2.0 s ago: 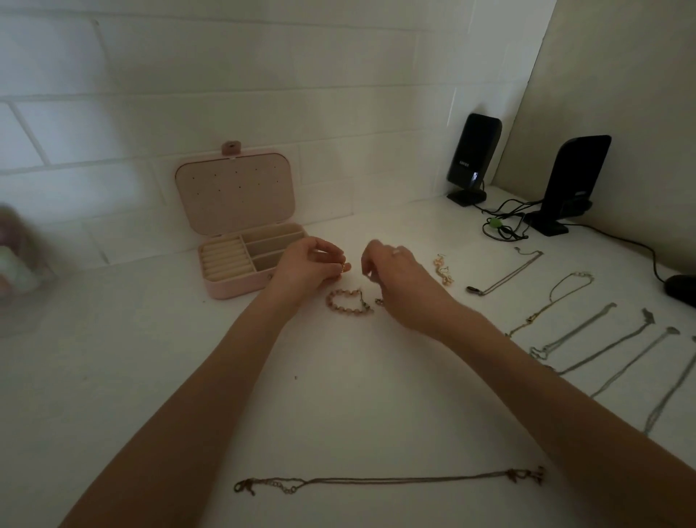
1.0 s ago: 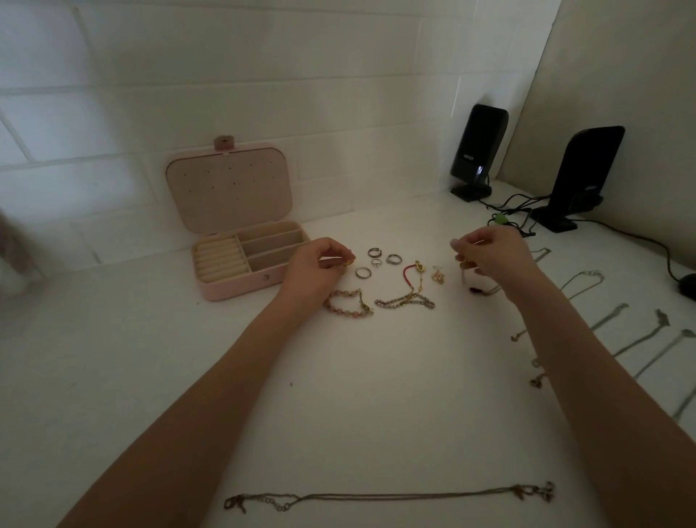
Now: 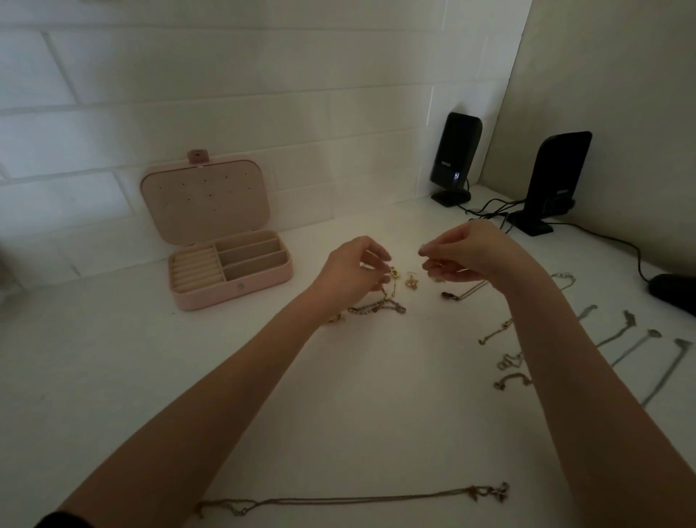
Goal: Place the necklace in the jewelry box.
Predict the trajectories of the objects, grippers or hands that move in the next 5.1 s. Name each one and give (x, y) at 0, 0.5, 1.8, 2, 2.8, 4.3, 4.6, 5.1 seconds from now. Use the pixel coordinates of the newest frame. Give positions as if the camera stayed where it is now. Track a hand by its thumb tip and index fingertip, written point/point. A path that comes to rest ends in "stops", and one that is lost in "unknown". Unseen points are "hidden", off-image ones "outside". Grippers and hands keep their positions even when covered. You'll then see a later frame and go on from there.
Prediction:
pink jewelry box: (220, 244) (220, 244) (220, 244) (220, 244) (220, 244) (172, 377) (175, 380) (168, 395)
silver chain bracelet: (378, 306) (373, 309) (351, 387) stops
pink beaded bracelet: (336, 317) hidden (330, 318) (324, 309) (300, 353) (303, 385) stops
red and gold bracelet: (389, 283) (389, 283) (386, 291) (386, 288) hidden (402, 354) stops
gold earring: (433, 268) hidden hidden (421, 291) stops
left hand: (383, 275)/(387, 261) (357, 312)/(360, 304) (337, 327)/(322, 329) (337, 347)/(330, 303) (314, 403)/(326, 343) (144, 470)/(157, 422) (137, 481)/(157, 431) (420, 501)/(423, 464)
right hand: (420, 250)/(422, 254) (384, 315)/(400, 311) (388, 305)/(394, 290) (364, 338)/(367, 295) (379, 373)/(370, 327) (228, 434)/(171, 409) (230, 446)/(188, 414) (429, 458)/(418, 434)

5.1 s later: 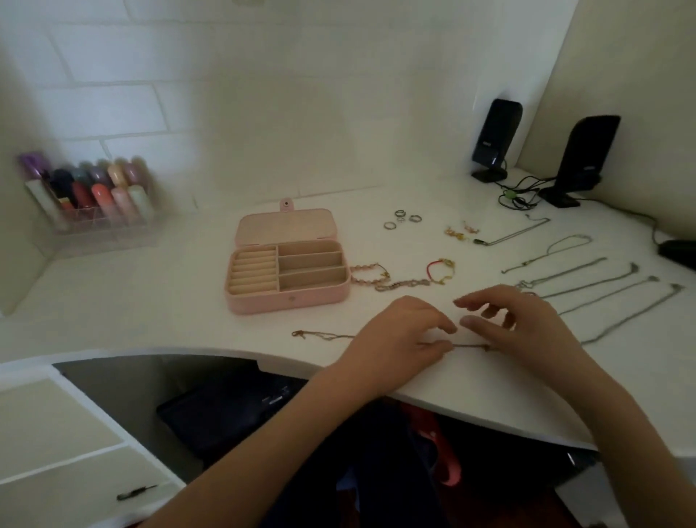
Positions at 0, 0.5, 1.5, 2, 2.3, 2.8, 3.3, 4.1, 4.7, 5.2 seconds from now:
dark double-strand necklace: (346, 336) (413, 348) (332, 241) (309, 232) (307, 243) (308, 263) (318, 275) hidden hidden hidden
silver chain necklace: (633, 316) (633, 316) (633, 316) (633, 316) (633, 316) (633, 316) (633, 316) (633, 316) (619, 328) (622, 329)
left hand: (450, 341)/(453, 324) (485, 339)/(484, 340) (302, 226)/(311, 233) (299, 225)/(307, 231) (302, 275)/(302, 255) (305, 272)/(304, 269) (316, 278)/(318, 281) (601, 369)/(568, 335) (557, 353)/(545, 360) (556, 349)/(553, 337)
right hand: (458, 322)/(452, 304) (504, 327)/(500, 332) (333, 190)/(326, 192) (319, 172)/(311, 175) (301, 197)/(293, 196) (338, 253)/(331, 242) (341, 270)/(330, 271) (625, 303)/(606, 293) (663, 288)/(659, 290) (673, 290)/(657, 272)

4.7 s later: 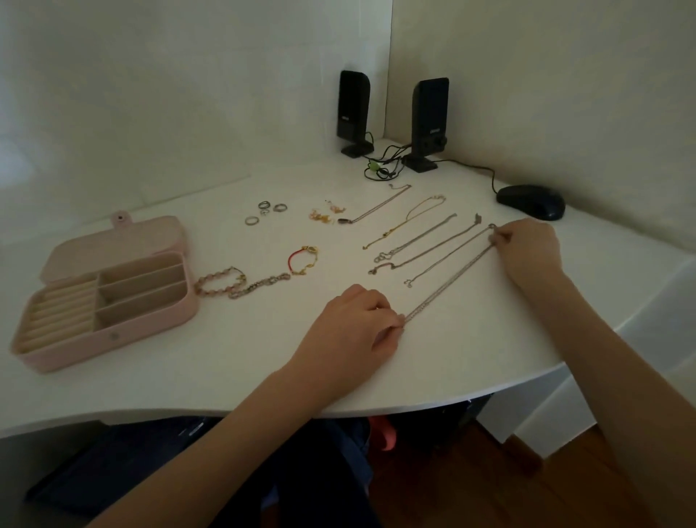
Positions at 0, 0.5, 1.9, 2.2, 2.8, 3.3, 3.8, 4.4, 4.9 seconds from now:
silver chain necklace: (448, 283) (446, 284) (178, 252) (177, 261) (156, 256) (137, 273) (149, 285) (156, 297) hidden
left hand: (401, 321)/(398, 328) (401, 317)/(400, 304) (102, 201)/(113, 217) (101, 237)/(112, 254) (91, 219)/(102, 234) (109, 280)/(118, 269) (115, 294)/(119, 292) (132, 302)/(136, 307) (343, 261)/(356, 251)
right hand: (496, 233)/(496, 234) (498, 234)/(486, 220) (234, 235)/(216, 238) (204, 227)/(184, 228) (178, 212)/(160, 212) (132, 224)/(112, 229) (175, 265)/(152, 262) (178, 290)/(161, 287) (403, 221)/(395, 217)

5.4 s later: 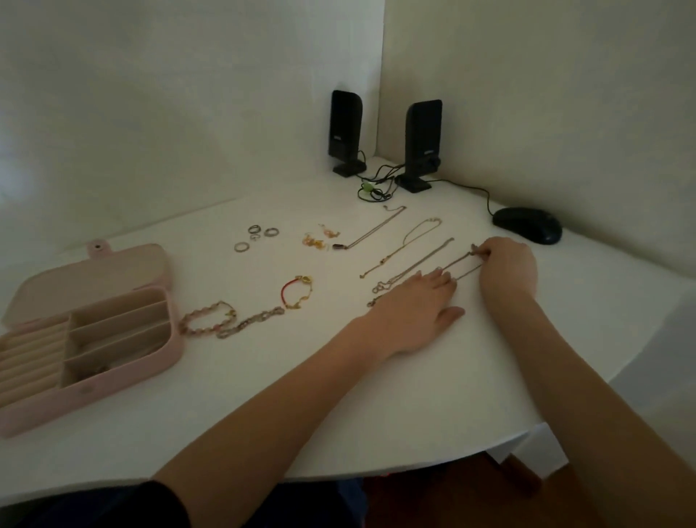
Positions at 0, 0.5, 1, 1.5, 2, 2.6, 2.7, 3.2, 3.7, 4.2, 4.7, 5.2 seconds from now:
thin silver pendant necklace: (468, 272) (443, 249) (434, 250) (173, 295) outside outside outside (39, 362) (48, 387) (86, 355) hidden hidden
bronze chain necklace: (454, 262) (454, 262) (454, 262) (454, 262) (454, 262) (454, 262) (454, 262) (454, 262) (454, 262) (454, 262) (454, 262) (429, 275)
left hand: (458, 302)/(454, 271) (449, 282)/(436, 270) (406, 256)/(420, 273) (175, 280)/(183, 299) (102, 331)/(106, 347) (65, 324)/(69, 326) (61, 333)/(65, 334) (81, 359)/(79, 353) (85, 364)/(91, 364) (131, 327)/(141, 332) (332, 283)/(340, 277) (404, 308)/(411, 298)
right hand: (494, 256)/(484, 251) (451, 242)/(449, 226) (461, 228)/(468, 211) (273, 252)/(264, 251) (55, 243)/(28, 250) (52, 271)/(29, 276) (83, 280)/(63, 284) (159, 312)/(139, 306) (155, 329)/(136, 325) (161, 331)/(143, 323) (430, 233)/(423, 226) (462, 248)/(457, 233)

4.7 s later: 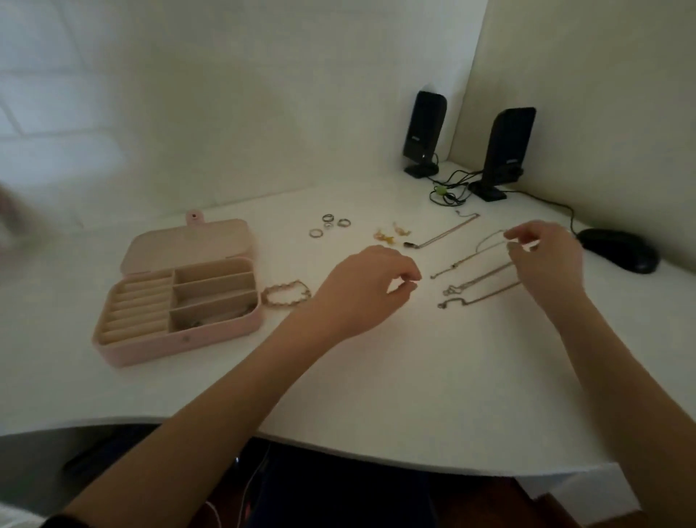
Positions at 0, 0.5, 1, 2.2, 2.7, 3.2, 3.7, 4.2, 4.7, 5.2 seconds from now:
bronze chain necklace: (486, 296) (511, 286) (488, 302) (487, 281) (417, 301) (355, 254) (250, 251) (242, 277) (215, 280) (177, 293)
left hand: (412, 278)/(419, 274) (478, 315)/(485, 306) (471, 284)/(467, 270) (460, 280)/(452, 286) (406, 241)/(418, 259) (366, 258)/(371, 294) (207, 221)/(212, 251) (192, 220)/(198, 242) (186, 220)/(193, 245) (221, 298)/(212, 248)
right hand: (512, 244)/(504, 235) (542, 264)/(537, 247) (490, 246)/(489, 231) (483, 219)/(478, 216) (400, 224)/(403, 219) (367, 178)/(368, 168) (331, 246)/(323, 238) (318, 242)/(310, 237) (274, 217)/(266, 211) (196, 220)/(195, 213)

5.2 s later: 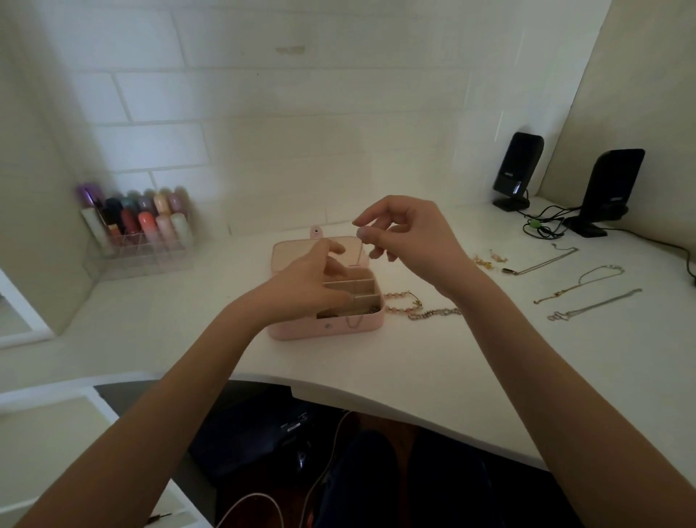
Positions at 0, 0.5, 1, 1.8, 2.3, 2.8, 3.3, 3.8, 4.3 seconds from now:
bronze chain necklace: (358, 281) (361, 260) (350, 251) (349, 306) (373, 306) hidden hidden hidden hidden
silver chain necklace: (596, 305) (596, 305) (596, 305) (596, 305) (596, 305) (596, 305) (645, 292) (607, 284) (614, 267)
left hand: (361, 295)/(351, 255) (332, 271)/(338, 269) (319, 253)/(327, 250) (331, 309)/(339, 309) (369, 297)/(376, 302) (575, 317)/(570, 298) (558, 309)/(558, 300) (548, 282)/(534, 277) (515, 255)/(510, 257)
right hand: (360, 230)/(358, 225) (376, 243)/(380, 242) (374, 238)/(377, 235) (363, 304)/(369, 300) (418, 258)/(427, 250) (655, 296)/(642, 278) (621, 280)/(617, 274) (543, 310)/(539, 301) (574, 282)/(567, 285)

